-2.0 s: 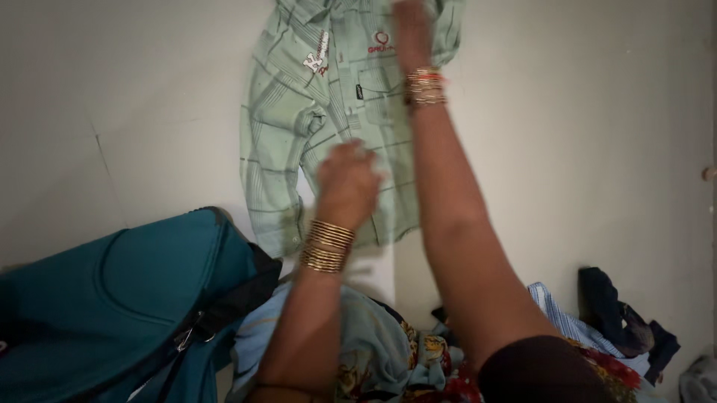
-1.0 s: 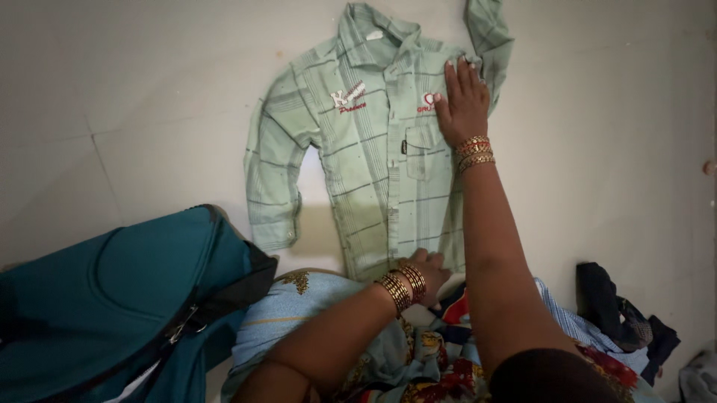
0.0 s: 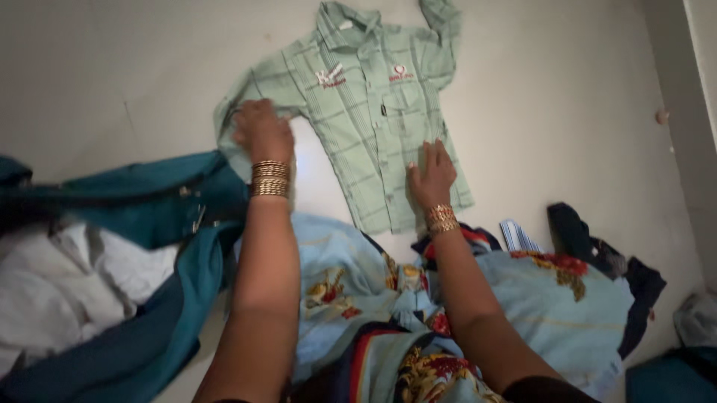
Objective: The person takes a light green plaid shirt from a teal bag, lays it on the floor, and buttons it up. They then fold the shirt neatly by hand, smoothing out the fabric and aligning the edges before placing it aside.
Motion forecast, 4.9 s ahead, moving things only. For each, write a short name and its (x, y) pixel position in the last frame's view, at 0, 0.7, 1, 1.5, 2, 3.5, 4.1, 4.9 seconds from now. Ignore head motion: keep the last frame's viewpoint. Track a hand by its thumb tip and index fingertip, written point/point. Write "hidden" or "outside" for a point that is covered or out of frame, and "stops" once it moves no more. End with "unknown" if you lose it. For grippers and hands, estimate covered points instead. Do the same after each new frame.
light green plaid shirt: (375, 125) (377, 98) (383, 103) (378, 107) (375, 115) (365, 135) (368, 135) (374, 144)
left hand: (289, 119)/(271, 103) (353, 200)/(335, 174) (352, 195)/(348, 179) (345, 201)/(346, 192) (329, 203)/(320, 199) (376, 218)/(377, 213) (382, 223)/(381, 215) (383, 232)/(384, 225)
right hand: (413, 166)/(426, 144) (473, 175)/(469, 172) (471, 185)/(463, 177) (469, 173)/(466, 169) (467, 194)/(471, 188) (392, 215)/(397, 210) (393, 218)/(399, 209) (413, 213)/(419, 212)

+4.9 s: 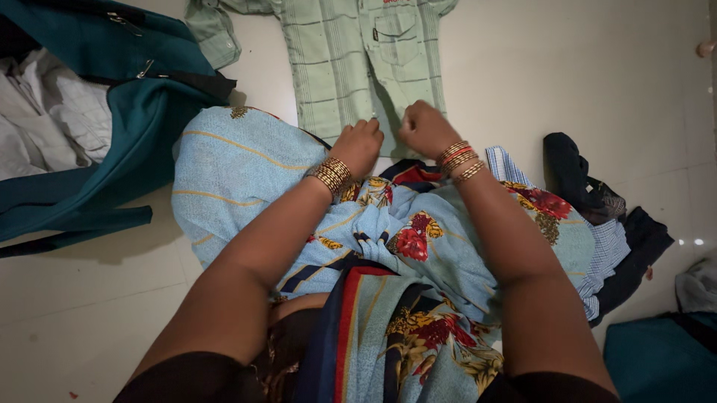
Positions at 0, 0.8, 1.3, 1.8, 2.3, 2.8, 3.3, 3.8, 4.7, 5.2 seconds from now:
light green plaid shirt: (365, 50) (372, 58) (371, 60) (369, 58) (366, 46) (367, 45) (380, 42) (384, 41) (387, 62) (384, 65)
left hand: (372, 151)/(374, 144) (373, 155)/(379, 151) (329, 139)/(320, 112) (329, 150)/(316, 139) (322, 83)/(308, 63) (340, 80)/(319, 42) (315, 72)/(293, 49) (300, 86)/(289, 77) (347, 153)/(349, 133) (355, 156)/(362, 146)
right hand: (403, 131)/(411, 132) (393, 152)/(396, 151) (410, 143)/(425, 88) (408, 143)/(431, 86) (412, 86)/(414, 56) (402, 73)/(409, 44) (410, 75)/(424, 51) (409, 82)/(426, 56) (396, 105)/(400, 99) (383, 113)/(387, 109)

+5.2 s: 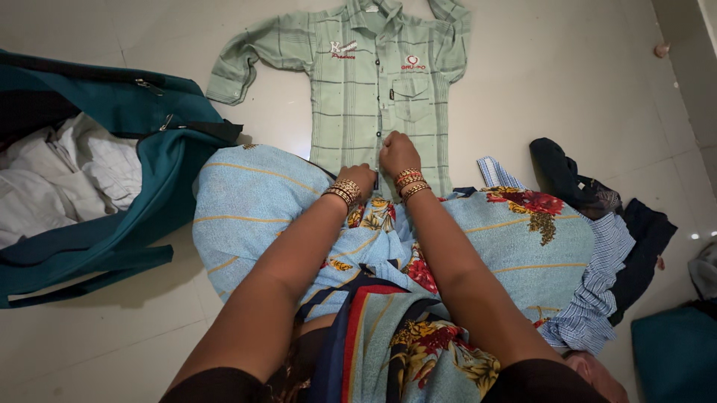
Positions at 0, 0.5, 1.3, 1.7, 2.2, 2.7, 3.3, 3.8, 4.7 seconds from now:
light green plaid shirt: (380, 105) (374, 112) (371, 117) (374, 118) stops
left hand: (364, 192)/(369, 181) (365, 197)/(367, 197) (369, 152)/(369, 151) (373, 153)/(372, 151) (372, 153)/(373, 153) (371, 152)/(372, 152) (370, 153)/(372, 152) (372, 153)/(371, 151) (367, 153)/(366, 149)
right hand: (384, 148)/(388, 144) (390, 145)/(388, 146) (386, 152)/(391, 152) (383, 152)/(385, 152) (381, 154)/(382, 153) (381, 156)/(380, 154) stops

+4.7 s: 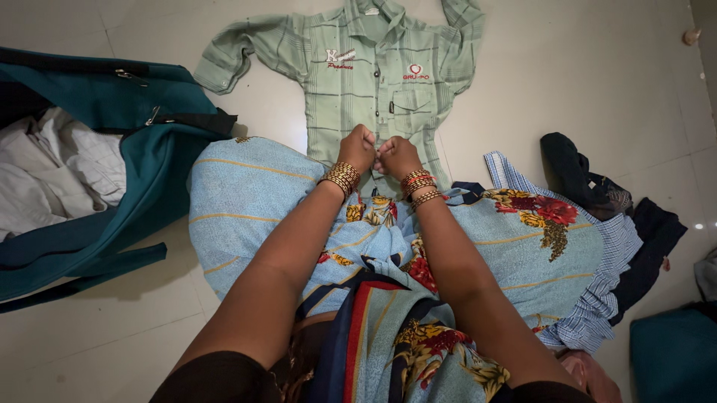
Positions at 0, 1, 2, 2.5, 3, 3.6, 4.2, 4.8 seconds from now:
left hand: (371, 146)/(370, 141) (375, 150)/(367, 145) (373, 148)/(365, 146) (376, 153)/(365, 149) (376, 151)/(368, 146) (376, 152)/(368, 147) (376, 149)/(370, 145) (394, 146)/(385, 142)

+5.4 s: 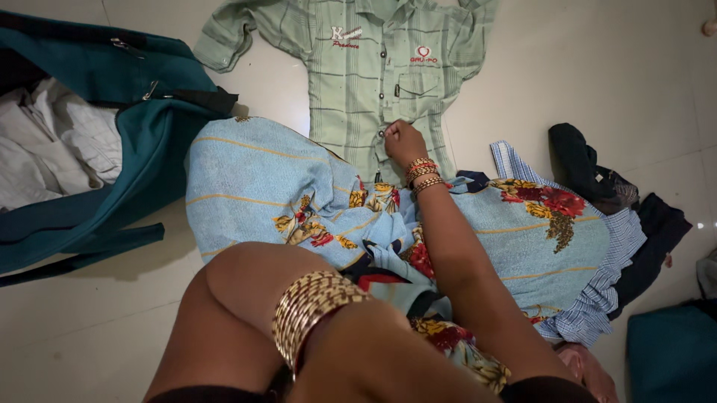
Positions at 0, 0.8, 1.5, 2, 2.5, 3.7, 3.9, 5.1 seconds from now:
light green plaid shirt: (382, 96) (385, 94) (385, 90) (390, 86) (398, 89) (387, 94) stops
left hand: (465, 378)/(470, 363) outside outside outside (432, 127)/(421, 107) (389, 165)/(389, 148) (379, 127)/(376, 123) (377, 111)/(377, 110)
right hand: (390, 135)/(389, 137) (393, 132)/(393, 133) (393, 130)/(394, 130) (395, 127)/(395, 128) (409, 111)/(411, 108) (391, 129)/(396, 115) (398, 121)/(399, 117) (394, 116)/(392, 111)

